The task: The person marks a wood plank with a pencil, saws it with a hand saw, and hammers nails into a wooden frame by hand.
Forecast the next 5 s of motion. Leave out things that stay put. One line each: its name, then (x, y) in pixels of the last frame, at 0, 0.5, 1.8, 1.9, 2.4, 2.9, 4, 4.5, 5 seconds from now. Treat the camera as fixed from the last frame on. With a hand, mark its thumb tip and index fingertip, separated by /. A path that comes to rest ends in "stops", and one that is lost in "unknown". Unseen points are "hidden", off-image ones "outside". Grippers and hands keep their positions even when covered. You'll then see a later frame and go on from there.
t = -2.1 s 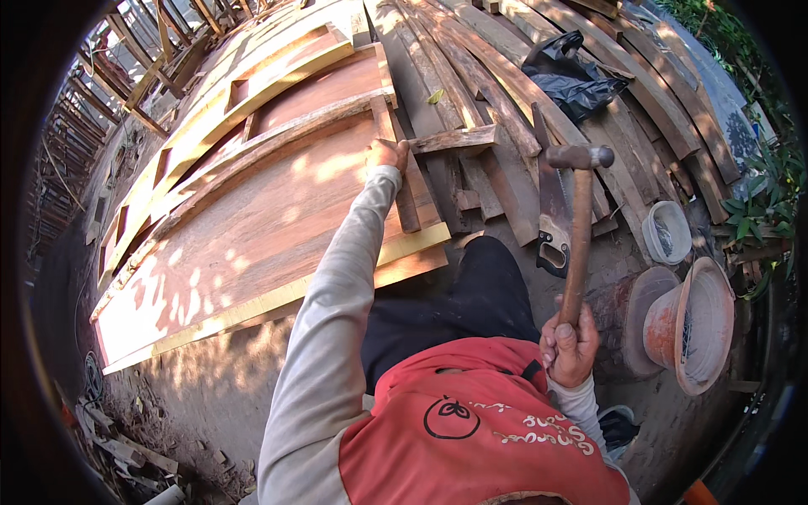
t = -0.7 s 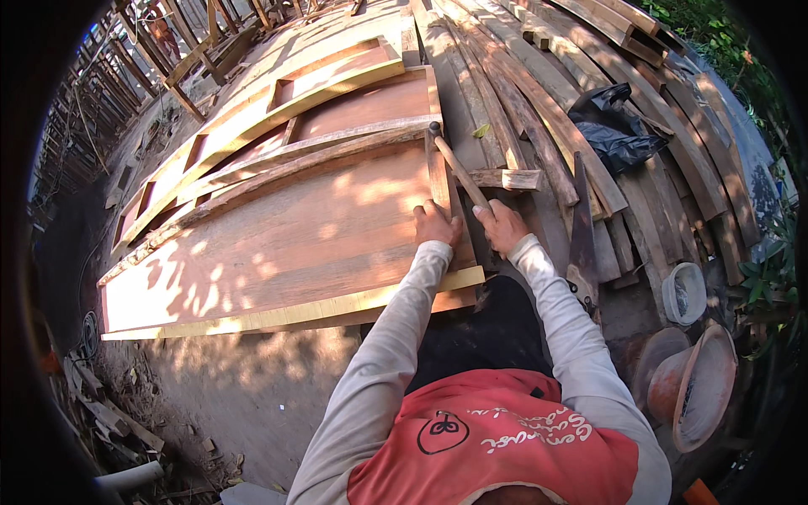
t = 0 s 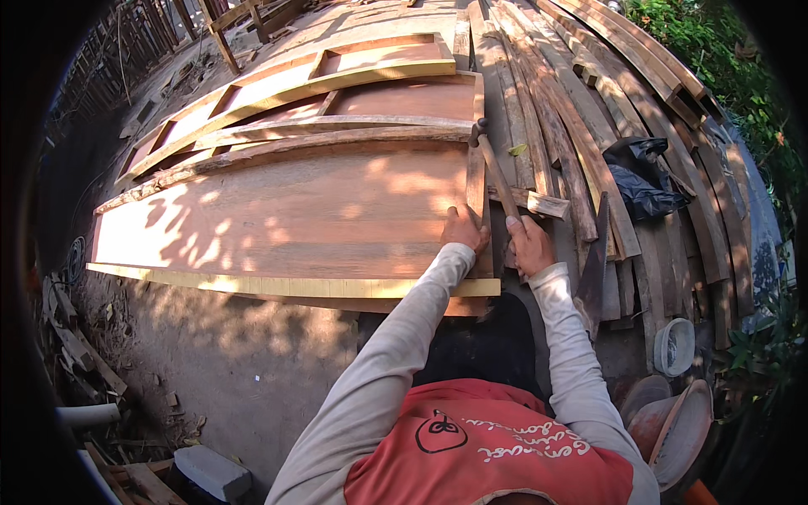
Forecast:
wooden-handled hammer: (496, 179) (492, 190) (423, 264) (446, 267) (462, 260) (478, 165) (593, 211) (538, 151) (528, 148)
reddish wooden cross batten: (476, 202) (485, 198) (491, 208) (491, 208) (491, 208) (491, 208) (488, 179) (497, 174) (500, 171)
left hand: (485, 223)/(462, 204) (486, 229)/(461, 209) (326, 257)/(322, 265) (327, 255)/(323, 262) (329, 255)/(325, 262) (397, 238)/(375, 222) (533, 179)/(517, 166) (540, 175)/(522, 164) (546, 175)/(527, 165)
right hand: (507, 222)/(511, 233) (499, 231)/(505, 244) (461, 281)/(433, 252) (487, 279)/(465, 255) (504, 285)/(485, 255) (507, 209)/(512, 184) (601, 266)/(602, 244) (528, 151)/(528, 155) (523, 156)/(521, 160)

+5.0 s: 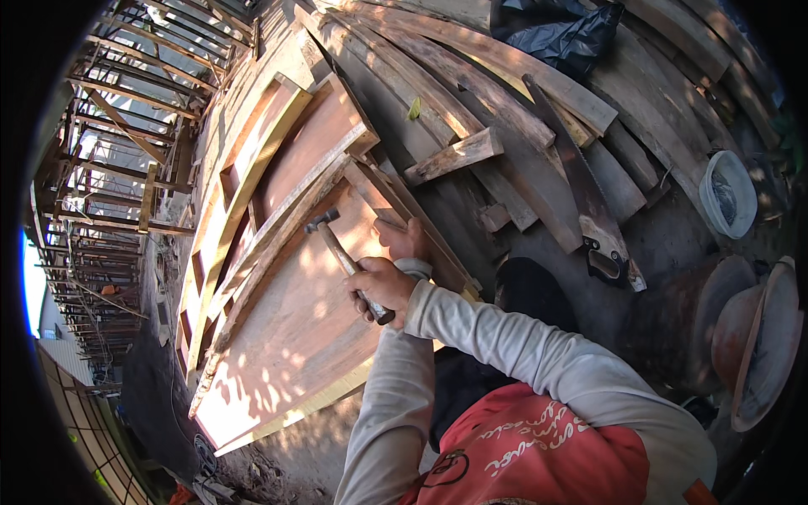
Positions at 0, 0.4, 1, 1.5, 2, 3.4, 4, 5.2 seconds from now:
wooden-handled hammer: (346, 261) (358, 243) (515, 298) (455, 339) (462, 320) (475, 313) (412, 209) (371, 237)
left hand: (416, 217)/(394, 221) (412, 215)/(389, 218) (426, 211)/(404, 213) (430, 207)/(406, 210) (427, 211)/(402, 213) (420, 209)/(397, 211) (415, 216)/(396, 217) (415, 242)/(400, 241)
right hand: (345, 281)/(349, 281) (358, 274)/(358, 271) (531, 335)/(517, 328) (469, 366)/(455, 349) (471, 353)/(461, 330) (505, 337)/(511, 336) (421, 216)/(438, 232) (367, 251)/(378, 249)

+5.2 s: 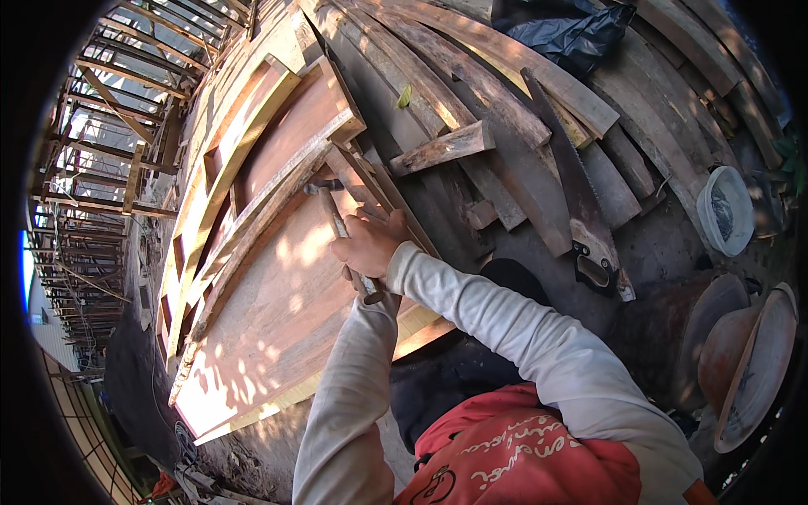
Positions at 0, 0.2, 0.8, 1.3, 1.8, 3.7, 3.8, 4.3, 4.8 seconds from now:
wooden-handled hammer: (342, 234) (345, 230) (377, 219) (410, 202) (387, 209) (451, 360) (454, 360) (546, 342) (532, 222)
reddish wooden cross batten: (371, 206) (372, 202) (376, 210) (376, 216) (387, 220) (387, 216) (389, 216) stops
left hand: (392, 238)/(376, 237) (393, 238)/(376, 236) (399, 230)/(379, 229) (391, 212)/(371, 215) (399, 214)/(373, 216) (403, 215)/(376, 217) (403, 215)/(376, 217) (389, 281)/(365, 264) (361, 358)/(357, 357)
right hand: (337, 249)/(349, 247) (335, 249)/(341, 250) (394, 244)/(381, 256) (416, 203)/(414, 218) (410, 242)/(419, 228) (476, 397)/(458, 355) (481, 402)/(464, 357) (535, 387)/(543, 350) (522, 267)/(535, 236)

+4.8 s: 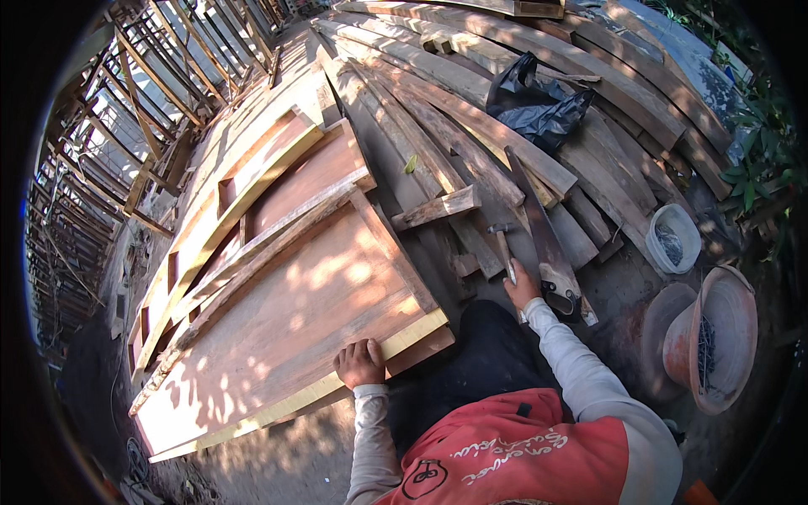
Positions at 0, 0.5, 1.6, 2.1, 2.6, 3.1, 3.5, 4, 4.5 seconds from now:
wooden-handled hammer: (508, 259) hidden (508, 270) (508, 270) (508, 270) (504, 260) (493, 342) (493, 359) (446, 396)
short loose wood block: (436, 208) (441, 205) (321, 395) (358, 401) (368, 385) (395, 392) (378, 410) (377, 407) (367, 402)
left hand: (369, 344)/(364, 345) (368, 334)/(364, 335) (277, 425)/(270, 392) (375, 466)/(344, 446) (387, 435)/(372, 415) (409, 422)/(380, 402) (380, 421)/(346, 415) (370, 438)/(334, 433) (369, 446)/(327, 437)
right hand: (501, 281)/(510, 259) (467, 191)/(488, 183) (516, 351)/(523, 333) (468, 385)/(465, 368) (496, 328)/(496, 314) (506, 300)/(511, 276) (475, 409)/(474, 399) (449, 446)/(456, 436) (448, 459)/(459, 451)

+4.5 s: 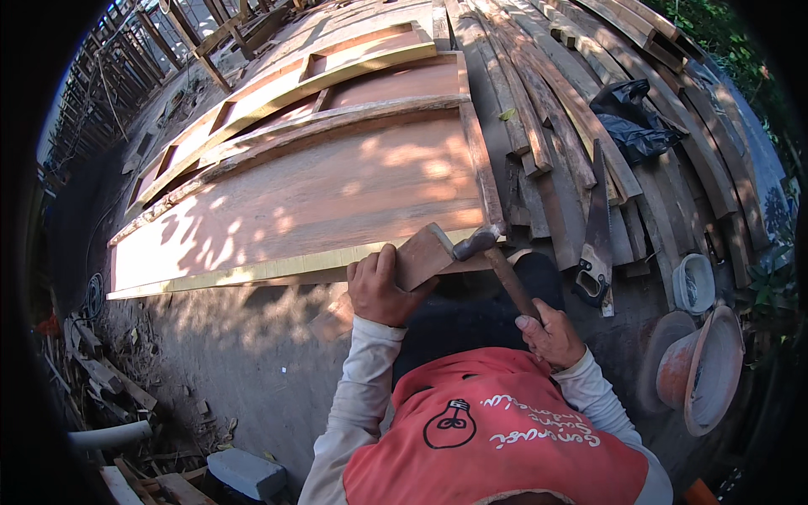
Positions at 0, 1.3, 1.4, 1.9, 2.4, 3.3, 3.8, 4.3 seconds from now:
wooden-handled hammer: (508, 278) (630, 248) (628, 239) (671, 248) (532, 236) (147, 227) (109, 235) (102, 254)
hand saw: (597, 230) (606, 218) (604, 210) (633, 269) (461, 276) (127, 264) (96, 256) (92, 270)
short loose wood block: (394, 275) (451, 188) (449, 183) (395, 185) (64, 157) (67, 378) (75, 361) (63, 324)
left hand: (434, 281)/(396, 249) (455, 201)/(440, 173) (457, 196)/(441, 169) (449, 185)/(425, 162) (76, 111)/(84, 151) unknown
right hand: (524, 318)/(527, 320) (605, 236)/(610, 240) (604, 228)/(607, 232) (651, 242)/(657, 248) (508, 74)/(534, 75) (96, 245)/(103, 233) (85, 242)/(88, 238) (84, 256)/(86, 255)

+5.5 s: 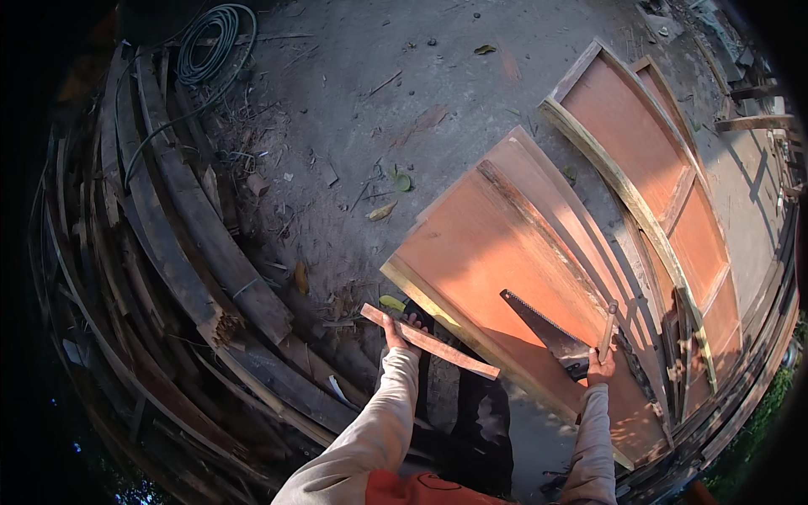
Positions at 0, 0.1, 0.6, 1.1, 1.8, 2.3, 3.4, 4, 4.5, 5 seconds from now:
wooden-handled hammer: (607, 333) (611, 309) (570, 210) (576, 202) (586, 189) (584, 189) (595, 187) (494, 202) (416, 204) (409, 188)
hand saw: (554, 338) (547, 333) (520, 295) stops
short loose wood block: (429, 343) (424, 330) (413, 306) (416, 291) (433, 286) (452, 296) (441, 273) (436, 275) (430, 285) (429, 275)
plywood panel with yellow edge rail: (537, 303) (537, 303) (537, 303) (537, 303) (537, 303) (540, 281) (552, 285) (559, 281) (553, 289) (563, 274)
left hand: (382, 315)/(405, 313) (378, 304)/(400, 301) (373, 287)/(389, 277) (386, 269)/(404, 258) (398, 261)/(416, 252) (418, 248)/(429, 245) (419, 249)/(433, 245) (411, 247)/(429, 244) (408, 256)/(426, 252) (414, 249)/(428, 246)
right hand: (592, 350)/(597, 344) (595, 318)/(601, 312) (563, 227)/(569, 229) (560, 216)/(563, 219) (574, 203)/(580, 203) (576, 202)/(581, 205) (586, 199)/(592, 203) (496, 208)/(500, 201) (419, 208)/(425, 200) (418, 200)/(427, 191)

